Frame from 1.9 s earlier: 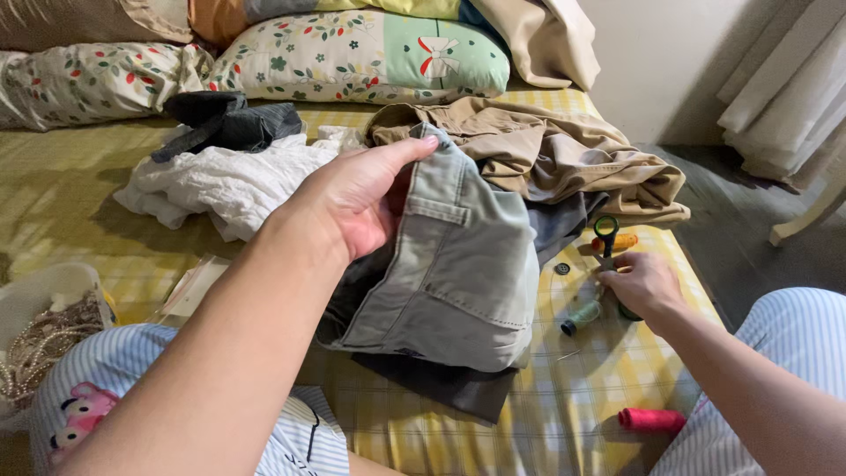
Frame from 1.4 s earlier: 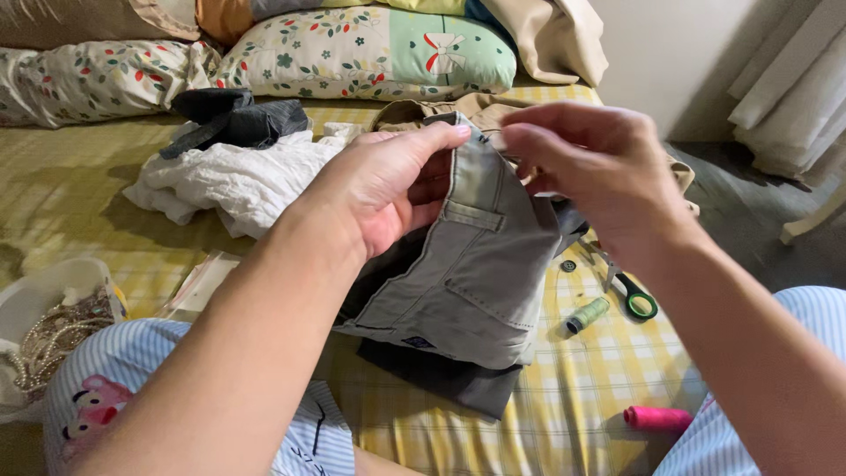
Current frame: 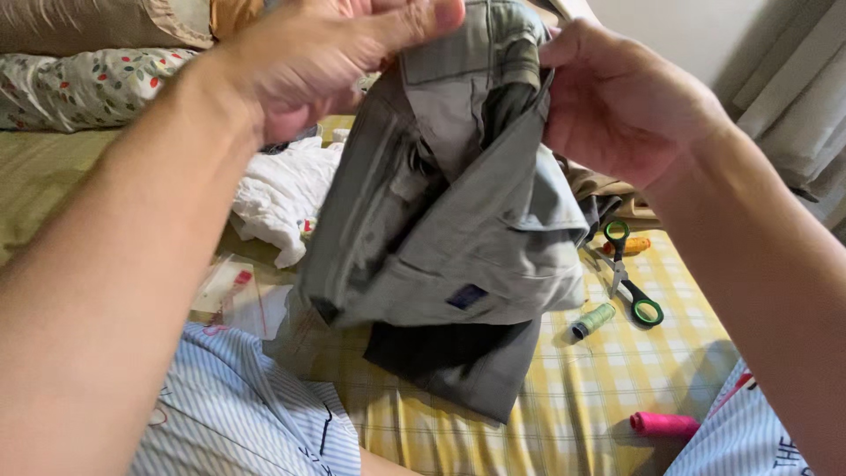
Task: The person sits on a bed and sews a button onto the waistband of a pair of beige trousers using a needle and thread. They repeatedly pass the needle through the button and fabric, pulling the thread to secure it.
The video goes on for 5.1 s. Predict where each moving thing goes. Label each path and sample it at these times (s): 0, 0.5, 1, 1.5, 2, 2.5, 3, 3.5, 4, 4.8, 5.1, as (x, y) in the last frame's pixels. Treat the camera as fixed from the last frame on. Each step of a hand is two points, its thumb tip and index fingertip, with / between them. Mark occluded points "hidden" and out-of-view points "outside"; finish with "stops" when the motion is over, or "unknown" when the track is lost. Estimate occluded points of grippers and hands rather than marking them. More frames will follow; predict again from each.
grey-green trousers: (449, 198) (463, 248) (486, 260) (469, 263) (480, 270) (474, 313) (452, 323) (410, 248) (273, 80) (80, 49) (80, 49)
beige trousers: (615, 198) (615, 198) (615, 198) (615, 198) (615, 198) (615, 198) (615, 198) (615, 198) (615, 198) (514, 91) (500, 86)
left hand: (428, 23)/(446, 43) (486, 91)/(478, 95) (478, 122)/(459, 119) (469, 131)/(464, 130) (484, 132)/(465, 133) (424, 169)/(440, 200) (413, 238)/(322, 158) (440, 216)/(440, 192) (191, 13)/(223, 26) (357, 61)/(332, 15) (366, 79)/(359, 16)
right hand: (543, 42)/(498, 36) (516, 118)/(495, 125) (508, 118)/(493, 119) (503, 140)/(486, 143) (497, 138)/(481, 142) (441, 213)/(421, 225) (488, 268)/(504, 270) (441, 131)/(437, 106) (524, 100)/(515, 99) (470, 199)/(474, 181) (450, 213)/(457, 180)

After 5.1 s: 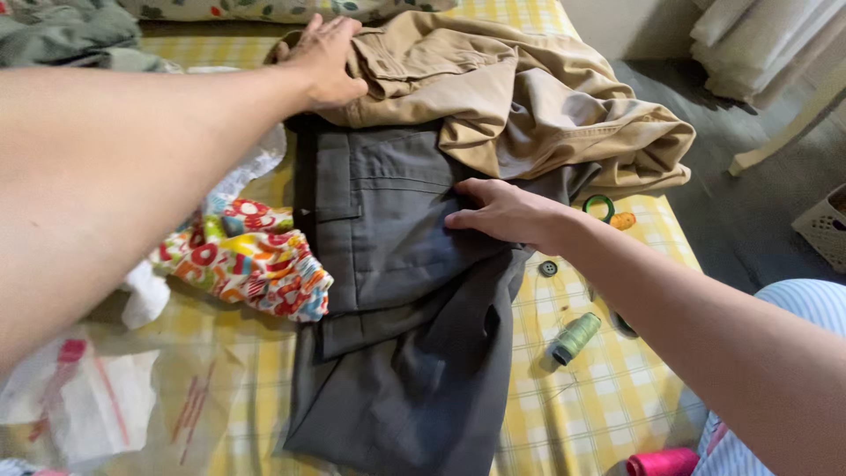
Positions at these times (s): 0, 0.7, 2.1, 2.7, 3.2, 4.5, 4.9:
beige trousers: (502, 99) (518, 95) (523, 152) (470, 222) (456, 256) (513, 252) (504, 265)
left hand: (366, 86)/(359, 24) (402, 159)/(396, 90) (635, 149)/(621, 100) (477, 217)/(479, 211) (514, 280)/(507, 277) (469, 177)/(472, 246) (492, 147)/(491, 155)
right hand: (448, 222)/(455, 188) (561, 118)/(518, 162) (548, 63)/(534, 72) (524, 223)/(494, 229) (515, 274)/(497, 280) (566, 166)/(576, 167) (535, 199)/(533, 193)

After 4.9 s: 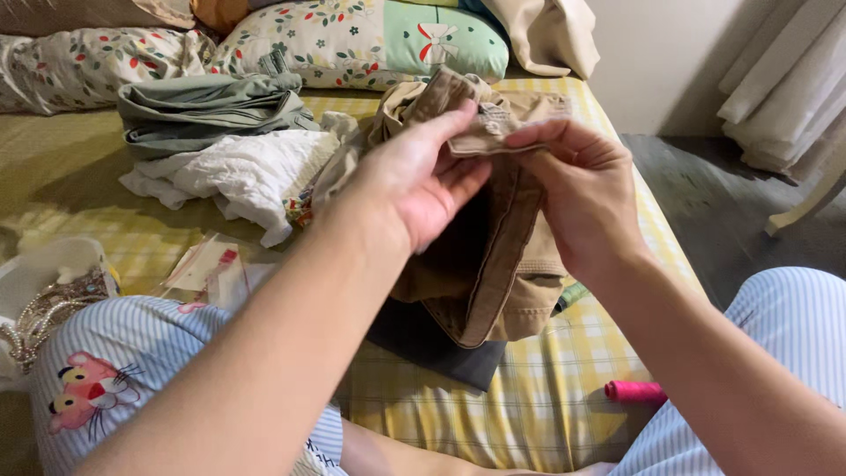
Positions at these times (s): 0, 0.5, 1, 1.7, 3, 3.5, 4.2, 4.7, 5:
beige trousers: (489, 218) (479, 226) (462, 220) (449, 206) (443, 208) stops
small dark button: hidden hidden hidden (548, 155) (493, 173) hidden hidden hidden (522, 188)
left hand: (473, 94)/(475, 105) (484, 153)/(483, 163) (483, 166)/(480, 163) (478, 165)/(488, 167) (482, 179)/(488, 188) (477, 181)/(476, 190) (476, 223)/(481, 225) (460, 209)/(460, 204) (453, 195)/(457, 189)
right hand: (516, 145)/(513, 138) (509, 180)/(499, 171) (578, 215)/(572, 214) (563, 153)/(561, 161) (510, 178)/(505, 171) (502, 211)/(498, 196) (522, 256)/(513, 246) (523, 238)/(508, 226) (539, 194)/(523, 184)

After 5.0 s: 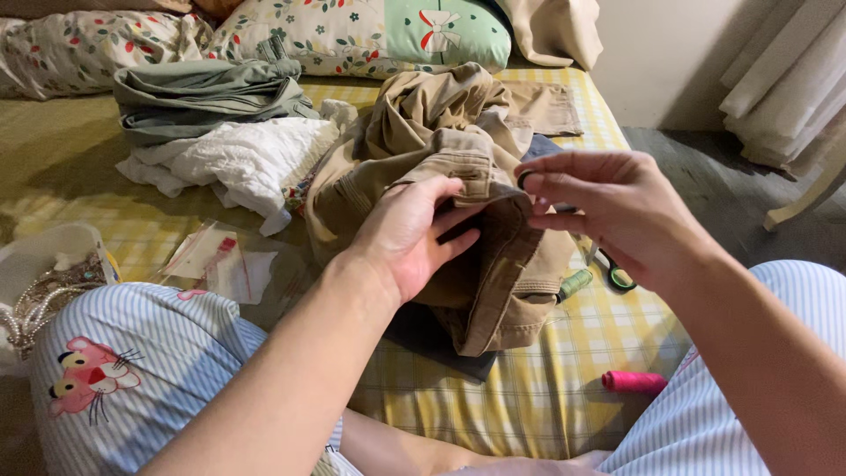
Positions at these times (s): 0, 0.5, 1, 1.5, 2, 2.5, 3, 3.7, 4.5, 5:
beige trousers: (443, 198) (456, 209) (469, 216) (471, 217) (472, 212) (459, 210) (453, 210) (434, 192) (423, 192) (434, 206)
small dark button: (525, 178) hidden hidden hidden hidden hidden hidden (469, 186) (453, 197) hidden
left hand: (454, 184)/(458, 179) (463, 169)/(461, 163) (469, 104)/(455, 86) (478, 70)/(464, 92) (465, 87)/(467, 95) (445, 106)/(432, 164) (456, 161)/(470, 156) (455, 180)/(476, 187) (441, 194)/(459, 203) (430, 203)/(417, 185)
right hand: (541, 184)/(525, 174) (538, 176)/(522, 166) (516, 93)/(490, 104) (512, 94)/(492, 104) (509, 98)/(487, 106) (499, 132)/(495, 116) (504, 149)/(489, 137) (482, 177)/(481, 181) (472, 224)/(458, 192) (487, 201)/(478, 187)

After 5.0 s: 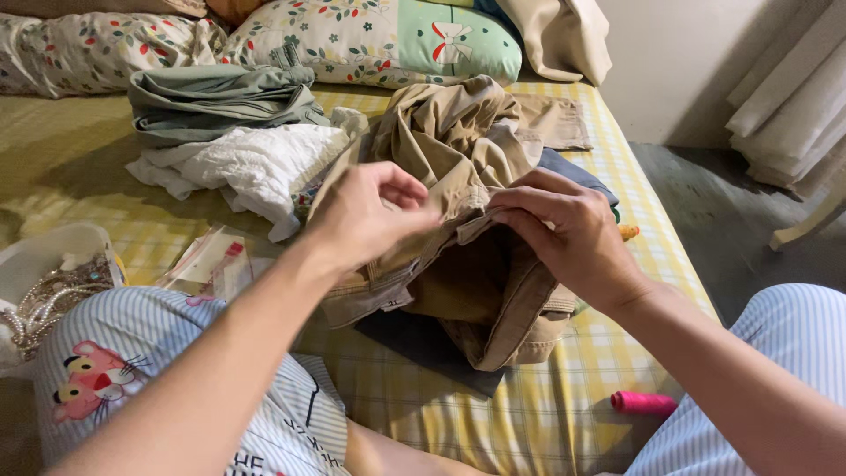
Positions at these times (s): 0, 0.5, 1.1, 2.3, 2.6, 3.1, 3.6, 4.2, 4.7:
beige trousers: (449, 218) (452, 223) (473, 226) (479, 236) (477, 235) (475, 232) (457, 212) (458, 209) (449, 202)
left hand: (445, 214)/(432, 196) (455, 215)/(455, 221) (470, 123)/(470, 138) (502, 149)/(498, 127) (494, 147)/(493, 137) (502, 169)/(506, 160) (449, 226)/(463, 221) (450, 284)/(442, 238) (405, 234)/(420, 242)
right hand: (504, 215)/(495, 201) (508, 207)/(499, 191) (512, 149)/(501, 136) (509, 147)/(502, 130) (510, 153)/(507, 128) (514, 164)/(518, 151) (489, 237)/(486, 227) (554, 197)/(563, 188) (546, 217)/(554, 211)

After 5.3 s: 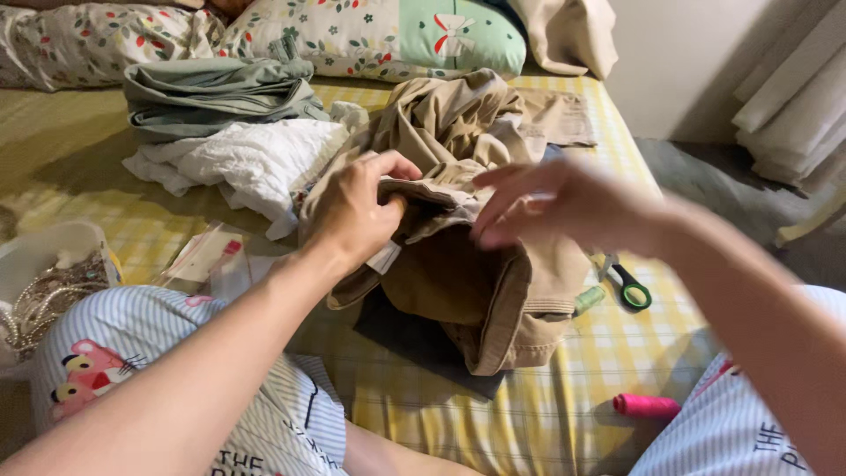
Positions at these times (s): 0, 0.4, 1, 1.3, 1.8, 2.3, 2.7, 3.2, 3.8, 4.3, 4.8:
beige trousers: (456, 225) (450, 228) (450, 234) (456, 233) (451, 233) (442, 192) (460, 219) (455, 211) stops
small dark button: hidden hidden hidden hidden hidden hidden hidden hidden (524, 204) (493, 211) (495, 227)
left hand: (397, 197)/(412, 173) (460, 167)/(453, 181) (455, 152)/(450, 153) (456, 148)/(445, 147) (384, 105)/(379, 116) (383, 94)/(343, 82) (421, 183)/(392, 105) (490, 198)/(498, 210) (474, 228)/(486, 220) (449, 203)/(476, 208) (455, 218)/(473, 223)
right hand: (501, 240)/(488, 232) (536, 152)/(523, 149) (476, 164)/(474, 170) (466, 159)/(477, 165) (451, 130)/(471, 131) (507, 192)/(478, 173) (515, 235)/(494, 225) (511, 236)/(492, 206) (547, 197)/(520, 183) (518, 215)/(501, 202) (512, 220)/(496, 212)

